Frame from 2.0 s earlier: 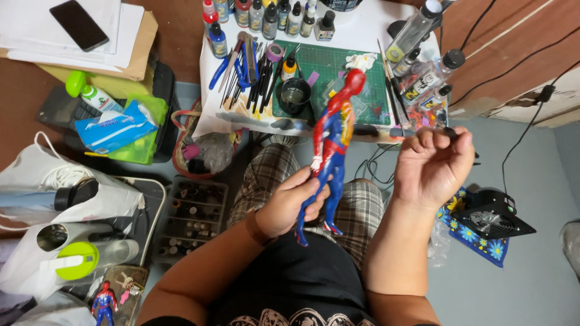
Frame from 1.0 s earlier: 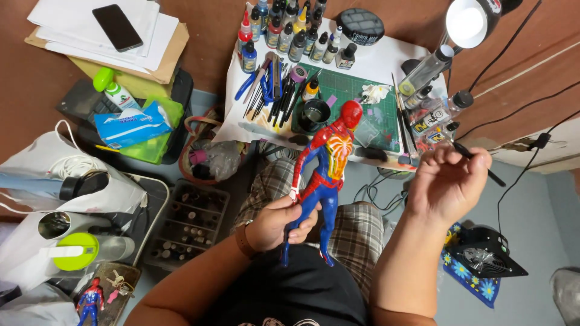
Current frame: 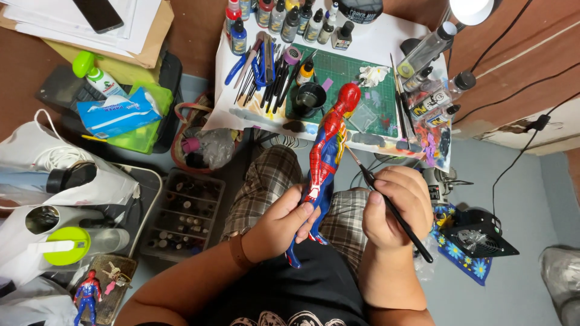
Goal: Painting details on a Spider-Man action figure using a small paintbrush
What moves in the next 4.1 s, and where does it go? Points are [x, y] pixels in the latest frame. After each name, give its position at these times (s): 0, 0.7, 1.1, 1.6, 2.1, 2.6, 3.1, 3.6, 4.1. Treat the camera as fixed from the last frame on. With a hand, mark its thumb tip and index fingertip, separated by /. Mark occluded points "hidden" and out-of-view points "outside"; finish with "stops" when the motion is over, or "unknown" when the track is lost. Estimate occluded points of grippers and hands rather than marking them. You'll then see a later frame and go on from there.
right hand: [371, 194]/[377, 186] [363, 182]/[364, 177] [363, 184]/[365, 177] [365, 181]/[365, 174] [368, 178]/[367, 174] [366, 183]/[367, 176] [366, 188]/[366, 181] [367, 190]/[365, 186] [363, 189]/[361, 185]

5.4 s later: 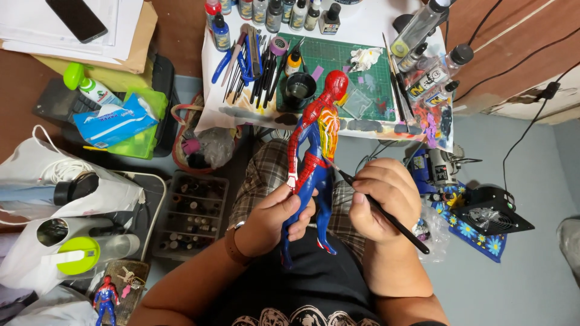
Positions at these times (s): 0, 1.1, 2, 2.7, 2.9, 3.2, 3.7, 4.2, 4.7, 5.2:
large Spider-Man action figure: [315, 161] [315, 162] [316, 164] [315, 164] [315, 165] [316, 165] [314, 166] [310, 167] [310, 168] [286, 155]
black-handled fine paintbrush: [378, 207] [378, 207] [383, 204] [392, 209] [391, 204] [389, 205] [390, 205] [402, 195] [397, 187] [410, 120]
left hand: [299, 197]/[315, 191] [298, 197]/[315, 191] [298, 198]/[316, 196] [295, 197]/[314, 197] [293, 196]/[314, 197] [292, 196]/[313, 199] [290, 196]/[312, 197] [284, 196]/[309, 198] [281, 196]/[306, 202] [263, 189]/[287, 193]
right hand: [357, 190]/[353, 187] [357, 188]/[352, 189] [364, 188]/[358, 187] [374, 192]/[369, 190] [372, 189]/[367, 189] [368, 186]/[364, 186] [370, 186]/[364, 187] [384, 186]/[381, 183] [374, 176]/[374, 178] [398, 111]/[397, 111]

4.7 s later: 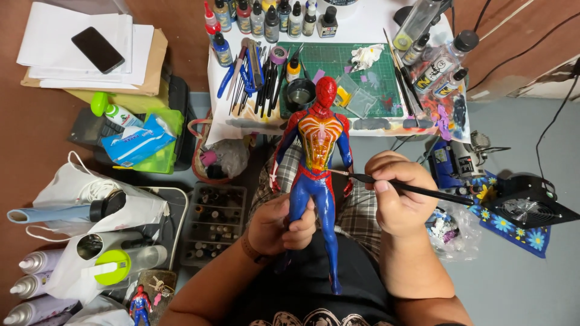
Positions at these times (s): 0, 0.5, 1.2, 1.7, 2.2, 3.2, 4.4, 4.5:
large Spider-Man action figure: [314, 173] [292, 161] [292, 152] [301, 154] [310, 160] [325, 169] [288, 113] [290, 98]
black-handled fine paintbrush: [400, 187] [414, 116] [371, 70] [375, 69] [442, 97] [405, 156] [382, 70] [375, 70]
left hand: [288, 202]/[313, 206] [271, 196]/[295, 198] [276, 179]/[293, 181] [280, 178]/[290, 197] [282, 179]/[292, 209] [297, 188]/[309, 202] [278, 137]/[295, 143] [282, 126]/[304, 125]
right hand: [375, 177]/[376, 178] [401, 107]/[400, 108] [361, 70]/[365, 78] [366, 66]/[366, 77] [445, 85]/[434, 100] [383, 148]/[376, 156] [374, 67]/[370, 76] [364, 70]/[361, 78]

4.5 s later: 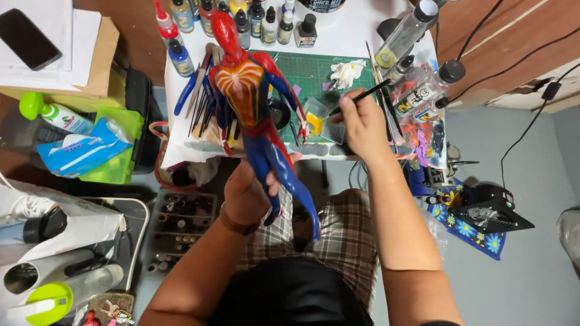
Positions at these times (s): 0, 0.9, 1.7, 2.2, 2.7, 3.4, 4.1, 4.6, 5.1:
large Spider-Man action figure: [257, 130] [283, 119] [283, 119] [274, 122] [280, 114] [281, 113] [284, 112] [286, 110] [290, 135]
black-handled fine paintbrush: [356, 100] [347, 98] [406, 107] [362, 104] [353, 95] [349, 99] [351, 94] [402, 97] [420, 141]
left hand: [247, 162]/[273, 162] [270, 147]/[289, 131] [265, 154]/[287, 151] [257, 154]/[280, 160] [269, 144]/[287, 142] [269, 142]/[288, 138] [271, 142]/[288, 141] [271, 143]/[290, 143] [269, 165]/[284, 170]
right hand: [343, 99]/[340, 106] [335, 99]/[335, 108] [410, 94]/[404, 102] [350, 103]/[345, 106] [339, 97]/[337, 102] [334, 102]/[336, 108] [338, 98]/[335, 107] [393, 91]/[387, 97] [418, 141]/[410, 133]

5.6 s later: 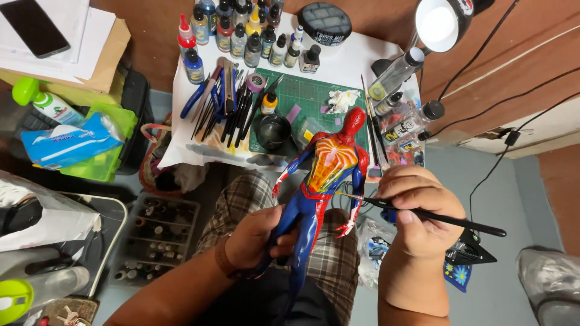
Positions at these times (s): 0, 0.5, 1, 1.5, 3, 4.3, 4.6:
black-handled fine paintbrush: [420, 213] [415, 221] [411, 222] [415, 222] [414, 216] [399, 222] [399, 219]
left hand: [281, 207]/[285, 233] [281, 213]/[287, 235] [282, 212]/[288, 237] [282, 212]/[288, 235] [280, 210]/[288, 235] [281, 206]/[275, 243] [281, 205]/[277, 241]
right hand: [402, 211]/[398, 204] [392, 218]/[387, 211] [386, 217]/[381, 211] [393, 217]/[388, 212] [395, 210]/[389, 205] [378, 208]/[380, 201] [381, 206]/[381, 201]

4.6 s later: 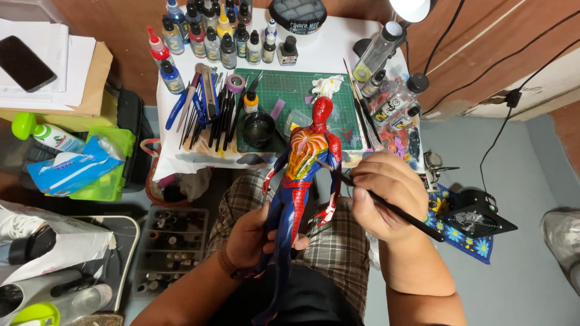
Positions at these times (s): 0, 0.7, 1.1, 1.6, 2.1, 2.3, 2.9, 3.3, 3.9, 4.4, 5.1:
large Spider-Man action figure: [295, 184] [295, 184] [294, 184] [294, 184] [295, 184] [295, 184] [296, 184] [297, 185] [299, 189] [301, 195] [303, 210]
black-handled fine paintbrush: [379, 200] [385, 201] [379, 204] [378, 203] [375, 208] [375, 210] [376, 202] [384, 196] [436, 204] [436, 207] [436, 216]
left hand: [268, 202]/[270, 237] [268, 202]/[269, 237] [267, 203]/[269, 237] [267, 203]/[270, 237] [268, 202]/[270, 235] [267, 201]/[270, 238] [267, 204]/[270, 238] [268, 204]/[272, 236] [272, 208]/[288, 220] [274, 214]/[294, 224] [277, 229]/[301, 221]
right hand: [359, 190]/[360, 184] [362, 187]/[364, 180] [357, 189]/[360, 183] [356, 192]/[359, 186] [352, 197]/[353, 190] [351, 202]/[351, 193] [356, 194]/[357, 187] [363, 186]/[363, 181] [425, 200]/[424, 193] [426, 205]/[425, 198] [427, 215]/[425, 207]

